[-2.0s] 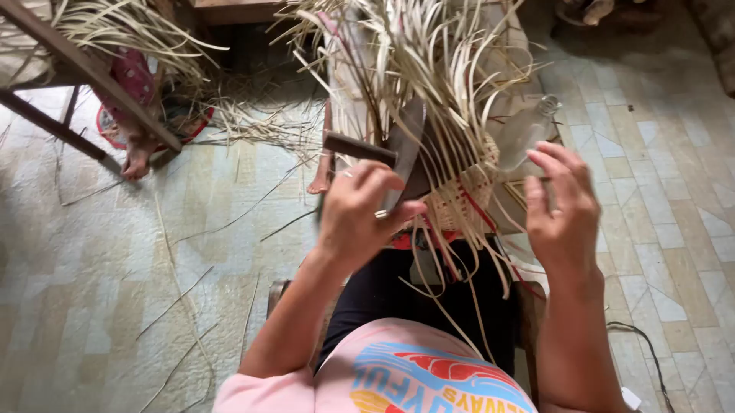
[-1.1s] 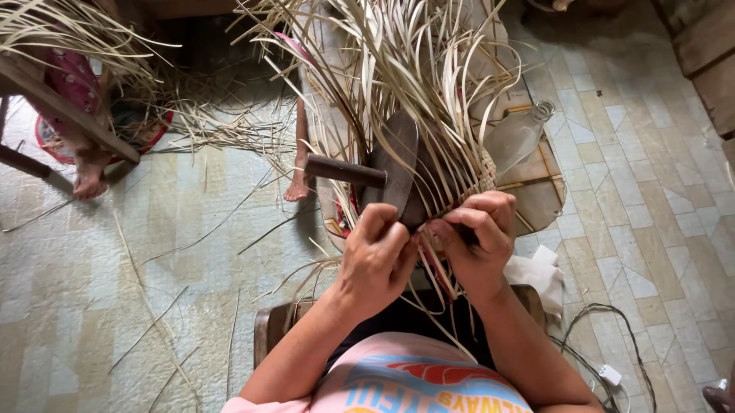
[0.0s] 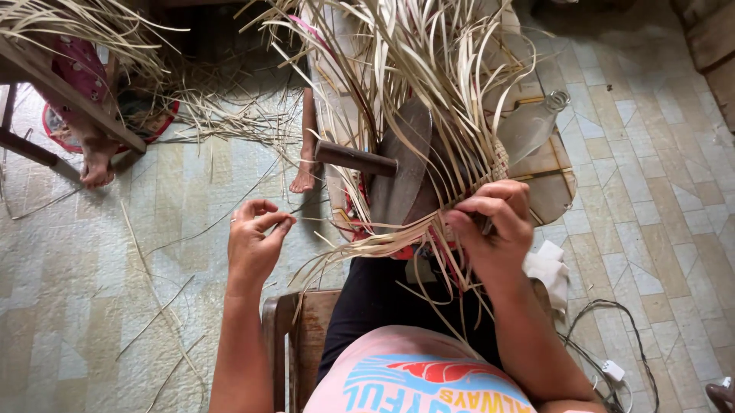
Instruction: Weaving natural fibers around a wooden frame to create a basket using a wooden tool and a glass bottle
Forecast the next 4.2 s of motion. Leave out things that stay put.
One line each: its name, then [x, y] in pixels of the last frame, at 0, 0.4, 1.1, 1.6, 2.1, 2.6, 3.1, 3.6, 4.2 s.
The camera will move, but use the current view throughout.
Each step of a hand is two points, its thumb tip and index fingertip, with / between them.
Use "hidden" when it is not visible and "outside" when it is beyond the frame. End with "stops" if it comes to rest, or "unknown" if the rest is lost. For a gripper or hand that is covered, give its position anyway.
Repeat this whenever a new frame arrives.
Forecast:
partly woven straw basket with loose fiber strips: [456, 202] [463, 201] [470, 201] [472, 197] [487, 200] [462, 210] [462, 216] [448, 215] [462, 231]
left hand: [291, 221]/[292, 220] [475, 256]/[492, 249] [490, 218]/[508, 193] [505, 194]/[507, 166] [500, 177]/[494, 173] [364, 50]/[360, 55] [492, 156]/[497, 168] [350, 73]/[358, 88] [455, 201]/[452, 196]
right hand: [453, 207]/[466, 208] [503, 169]/[493, 162] [488, 149]/[493, 156] [497, 286]/[473, 255] [499, 173]/[492, 165] [492, 177]/[496, 168] [496, 172]/[497, 167] [496, 188]/[496, 182] [472, 195]/[471, 190]

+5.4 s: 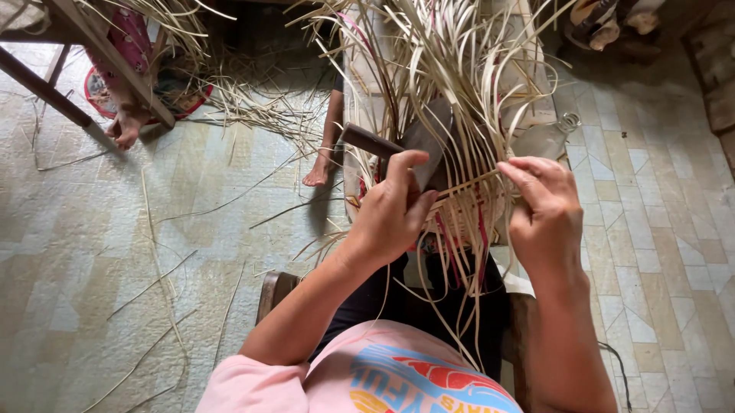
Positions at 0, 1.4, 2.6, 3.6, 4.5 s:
left hand: [431, 199]/[423, 160] [445, 194]/[421, 201] [451, 190]/[423, 194] [451, 192]/[424, 195] [454, 186]/[422, 192]
right hand: [527, 193]/[502, 167] [448, 173]/[454, 173] [457, 248]/[460, 244] [461, 158]/[455, 161] [461, 181]/[464, 175]

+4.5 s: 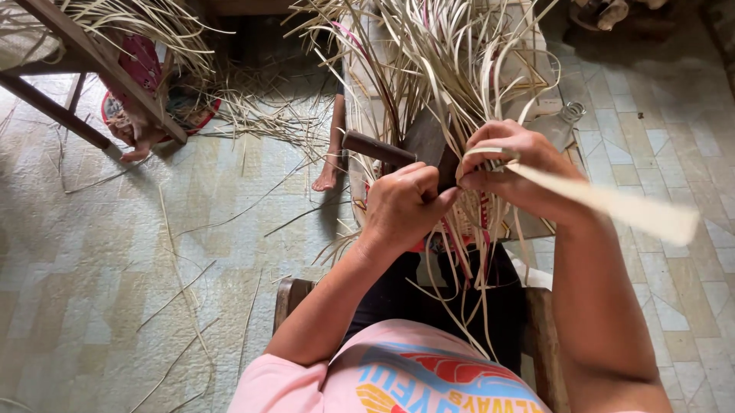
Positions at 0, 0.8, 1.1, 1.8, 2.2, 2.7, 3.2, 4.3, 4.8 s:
left hand: [456, 190]/[425, 199] [459, 190]/[427, 195] [457, 190]/[429, 197] [464, 190]/[429, 197] [464, 190]/[429, 201] [465, 194]/[428, 201] [465, 187]/[425, 199] [470, 193]/[473, 120] [472, 186]/[492, 122]
right hand: [463, 185]/[466, 179] [483, 208]/[479, 195] [469, 223]/[466, 223] [489, 130]/[468, 127] [454, 135]/[453, 148] [455, 156]/[470, 151] [508, 247]/[514, 224] [478, 165]/[476, 168] [471, 165]/[475, 155]

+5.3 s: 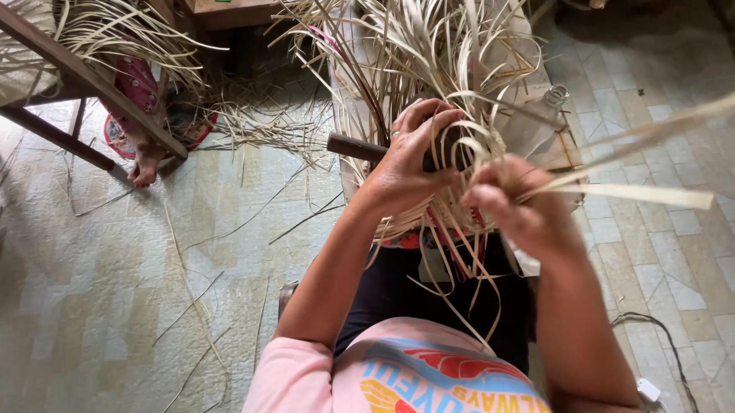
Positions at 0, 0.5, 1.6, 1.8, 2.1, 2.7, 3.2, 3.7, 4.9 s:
partly woven straw basket with loose fiber strips: [450, 201] [450, 202] [456, 190] [457, 194] [460, 192] [452, 199] [453, 200] [450, 188] [471, 194]
left hand: [456, 179]/[463, 115] [459, 175]/[456, 113] [453, 175]/[467, 101] [455, 172]/[467, 97] [464, 175]/[454, 100] [464, 171]/[452, 90] [463, 168]/[460, 91] [459, 167]/[483, 106] [465, 167]/[467, 90]
right hand: [469, 190]/[470, 196] [461, 208]/[467, 208] [483, 153]/[480, 144] [463, 160]/[464, 152] [496, 122]/[496, 127] [466, 196]/[482, 182] [484, 176]/[484, 179] [513, 145]/[514, 129] [485, 194]/[498, 181]

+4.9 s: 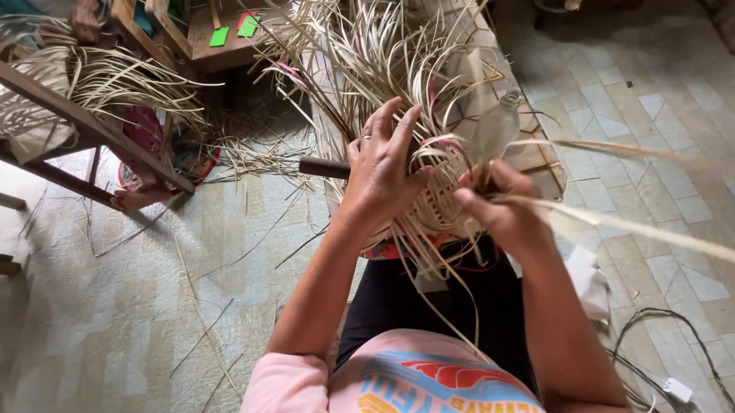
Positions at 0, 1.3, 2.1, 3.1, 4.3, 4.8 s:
left hand: [429, 176]/[419, 106] [430, 172]/[435, 116] [429, 172]/[424, 98] [432, 174]/[421, 83] [435, 163]/[423, 140] [431, 166]/[418, 137]
right hand: [450, 200]/[461, 186] [461, 201]/[464, 189] [431, 151]/[428, 161] [439, 158]/[443, 154] [442, 164]/[451, 197] [439, 143]/[439, 150]

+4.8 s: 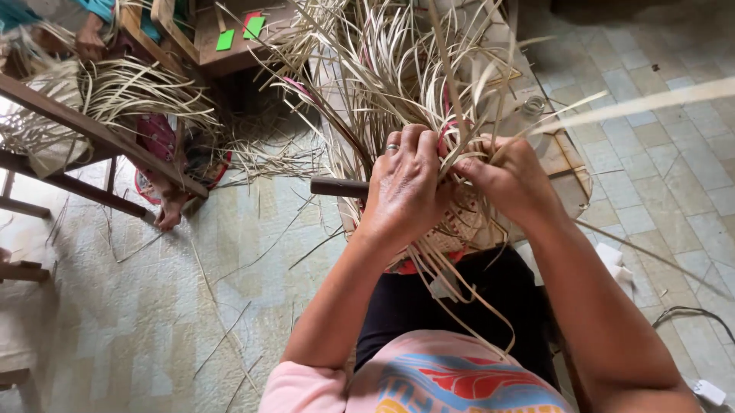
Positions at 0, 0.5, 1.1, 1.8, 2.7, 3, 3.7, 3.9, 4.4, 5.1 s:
partly woven straw basket with loose fiber strips: [448, 216] [449, 213] [450, 220] [460, 229] [467, 234] [462, 234] [458, 230] [461, 225] [461, 228] [471, 224]
left hand: [450, 188]/[435, 159] [452, 174]/[397, 88] [449, 207]/[419, 118] [456, 221]/[444, 141] [450, 224]/[441, 135] [464, 228]/[452, 133] [474, 198]/[444, 139] [458, 188]/[426, 131] [451, 218]/[434, 135] [443, 226]/[446, 136]
right hand: [458, 164]/[458, 170] [481, 178]/[483, 178] [479, 206]/[492, 200] [462, 212]/[475, 205] [508, 241]/[529, 216] [477, 230]/[480, 225] [465, 215]/[464, 193] [461, 194]/[468, 192] [466, 193]/[459, 177] [509, 216]/[504, 208]

